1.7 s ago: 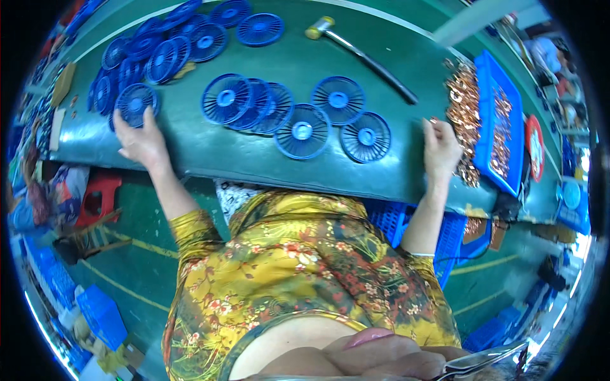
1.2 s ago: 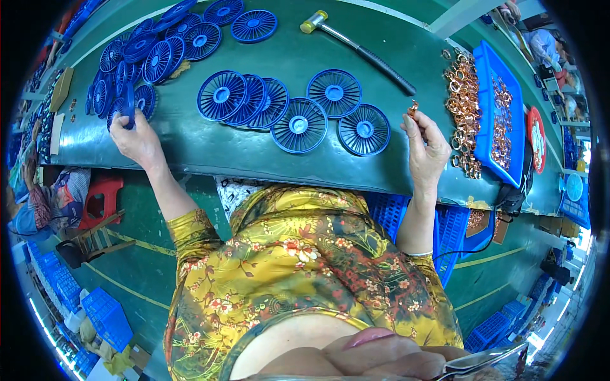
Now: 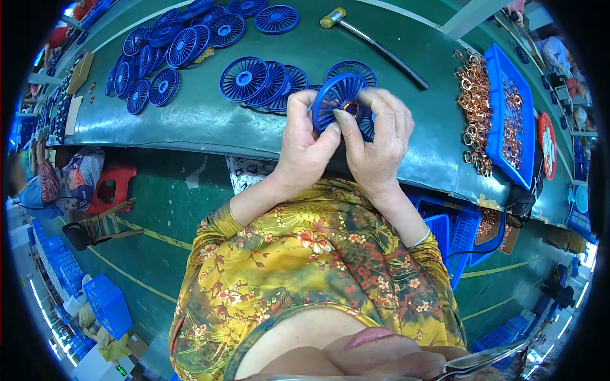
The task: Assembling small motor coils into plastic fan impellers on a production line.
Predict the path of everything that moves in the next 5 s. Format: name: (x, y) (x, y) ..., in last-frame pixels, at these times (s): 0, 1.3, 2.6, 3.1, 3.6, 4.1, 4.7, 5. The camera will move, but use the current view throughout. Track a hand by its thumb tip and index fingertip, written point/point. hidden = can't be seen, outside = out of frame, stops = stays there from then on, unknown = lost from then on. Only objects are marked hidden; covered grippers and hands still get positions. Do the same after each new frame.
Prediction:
blue spoked plastic wheel: (339, 103) (210, 89) stops
blue spoked plastic wheel: (164, 87) (164, 87) (334, 98) (339, 101) (333, 130) (330, 129) (338, 146) (335, 132)
small copper ring: hidden (450, 125) (378, 113) (348, 103) (336, 127) (334, 130) (336, 143) (341, 132)
left hand: (340, 122)/(326, 96) (224, 93)/(212, 77) (307, 90)/(326, 89) (334, 119)/(328, 96) (332, 127)/(333, 97) (333, 125)/(331, 104) (320, 125)/(337, 121) (335, 132)/(334, 107)
right hand: (341, 114)/(355, 101) (454, 121)/(456, 125) (369, 127)/(379, 119) (340, 112)/(349, 111) (339, 135)/(332, 115) (338, 131)/(332, 111) (335, 150)/(336, 134) (348, 128)/(341, 106)

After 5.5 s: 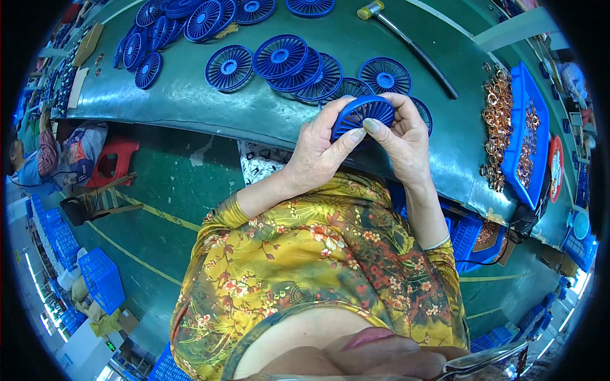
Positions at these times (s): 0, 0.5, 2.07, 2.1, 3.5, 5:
yellow-headed mallet: (411, 47) (411, 47) (474, 156) (451, 153) (431, 131) (405, 156)
blue spoked plastic wheel: (364, 119) (252, 66) (198, 64) stops
blue spoked plastic wheel: (384, 79) (384, 79) (384, 79) (384, 79) (419, 108) (439, 110)
blue spoked plastic wheel: (413, 117) (413, 117) (436, 127) (437, 128) (467, 116) (467, 116)
small copper ring: (318, 95) (259, 64) hidden hidden hidden hidden
left hand: (361, 132)/(358, 102) (260, 77)/(234, 58) (428, 144)/(448, 84) (428, 143)/(448, 83) (409, 126)/(418, 62) (319, 106)/(310, 68)
right hand: (366, 121)/(375, 96) (407, 61)/(422, 44) (464, 192)/(470, 172) (459, 185)/(462, 165) (450, 164)/(452, 144) (428, 182)/(426, 166)

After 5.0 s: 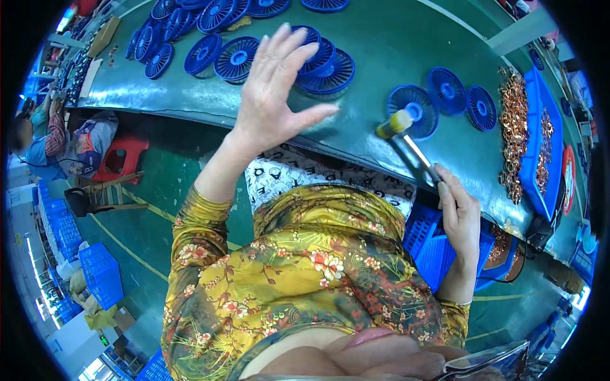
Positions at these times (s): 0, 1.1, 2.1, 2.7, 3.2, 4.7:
yellow-headed mallet: (419, 155) (461, 156) (467, 149) (463, 147) (438, 145) (456, 120)
blue spoked plastic wheel: (298, 47) (298, 47) (298, 47) (298, 47) (298, 47) (411, 116)
left hand: (327, 96)/(317, 52) (271, 186)/(270, 177) (374, 188)/(378, 170) (400, 236)/(390, 231) (303, 178)/(312, 169) (418, 141)/(419, 86)
right hand: (444, 186)/(441, 169) (446, 193)/(447, 176) (455, 180)/(449, 170) (453, 181)/(449, 171) (446, 176)/(452, 164) (467, 154)/(465, 141)

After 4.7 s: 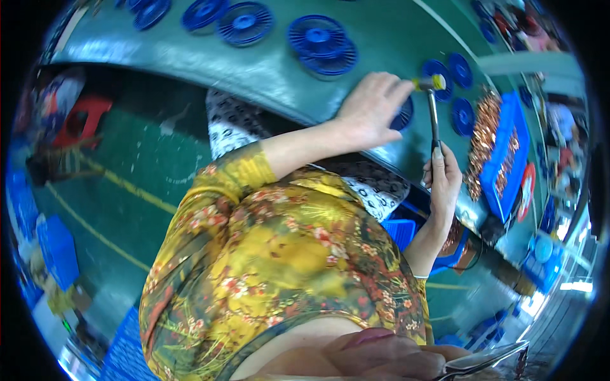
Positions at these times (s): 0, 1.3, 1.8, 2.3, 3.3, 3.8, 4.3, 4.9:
yellow-headed mallet: (434, 122) (444, 107) (434, 105) (377, 78) (298, 70) outside (297, 48) (441, 95)
blue spoked plastic wheel: (245, 24) (245, 24) (245, 24) (239, 25) (345, 34) (345, 34) (345, 34) (332, 33)
blue spoked plastic wheel: (205, 12) (205, 12) (205, 12) (205, 12) (207, 13) (263, 48) (274, 43) (344, 78)
blue spoked plastic wheel: (396, 110) (427, 95) (427, 95) (427, 95) (427, 95) (427, 95) (427, 95) (419, 97)
blue spoked plastic wheel: (316, 36) (366, 75) (387, 92) stops
blue spoked plastic wheel: (329, 54) (329, 54) (324, 51) (393, 40) stops
left hand: (397, 134)/(410, 87) (364, 99)/(375, 33) (333, 84)/(339, 16) (312, 67)/(294, 4) (237, 26)/outside (280, 74)/(255, 18) (284, 71)/(244, 13) (345, 119)/(368, 56)
right hand: (439, 153)/(438, 141) (433, 145)/(436, 129) (425, 151)/(430, 133) (390, 137)/(392, 114) (339, 118)/(338, 95) (368, 87)/(372, 58) (321, 92)/(323, 72) (410, 120)/(428, 124)

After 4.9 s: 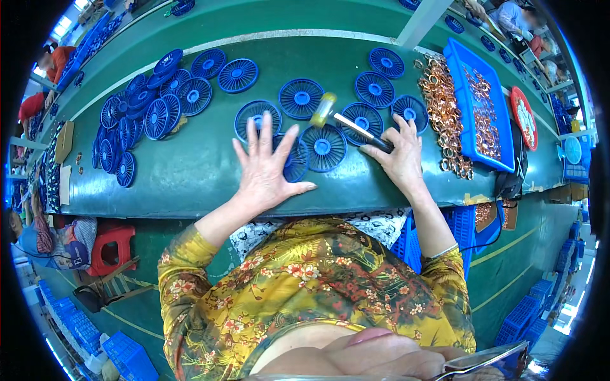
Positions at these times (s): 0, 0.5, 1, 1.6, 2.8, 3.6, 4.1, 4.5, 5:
yellow-headed mallet: (357, 129) (347, 19) (366, 65) (368, 80) stops
blue spoked plastic wheel: (258, 122) (284, 22) hidden hidden hidden hidden hidden hidden hidden
blue spoked plastic wheel: (285, 158) (310, 30) hidden hidden hidden hidden hidden hidden hidden
blue spoked plastic wheel: (386, 63) (382, 13) (370, 10) (370, 10) (370, 10) hidden hidden hidden hidden
blue spoked plastic wheel: (409, 114) (375, 26) (355, 20) (355, 20) (355, 20) hidden hidden hidden hidden
blue spoked plastic wheel: (237, 75) (237, 75) (237, 75) (260, 128) (308, 136) (330, 149) (329, 163) (346, 191) (347, 159)
small copper ring: hidden hidden hidden hidden (331, 149) (337, 146) (329, 159) (345, 189) hidden
left hand: (309, 185)/(293, 126) (324, 43)/(304, 17) (300, 38)/(286, 16) (288, 130)/(271, 102) (282, 124)/(292, 127) (319, 144)/(317, 128) (320, 158)/(320, 138) (344, 188)/(342, 161) (346, 166)/(343, 127)
right hand: (366, 149)/(384, 140) (352, 31)/(362, 29) (370, 75)/(384, 76) (427, 92)/(432, 93) (325, 163)/(337, 157) (334, 158)/(342, 156) (331, 171)/(336, 150) (346, 195)/(337, 176) (419, 122)/(424, 124)

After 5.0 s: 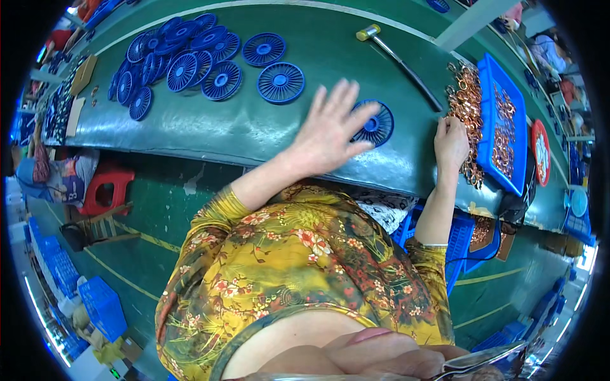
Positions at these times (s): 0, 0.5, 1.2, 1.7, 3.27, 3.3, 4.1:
blue spoked plastic wheel: (280, 82) (276, 82) (337, 110) (348, 113) (323, 118) (322, 119) (309, 88)
small copper ring: hidden (411, 119) (352, 121) (354, 115) hidden hidden hidden
left hand: (363, 140)/(369, 101) (292, 96)/(264, 62) (323, 98)/(324, 95) (337, 125)/(330, 111) (323, 130)/(318, 129) (323, 131)/(314, 133) (307, 104)/(306, 89)
right hand: (441, 119)/(445, 123) (403, 127)/(412, 125) (345, 132)/(355, 131) (344, 123)/(355, 123) (432, 114)/(433, 116) (429, 115)/(430, 116) (421, 121)/(426, 125)

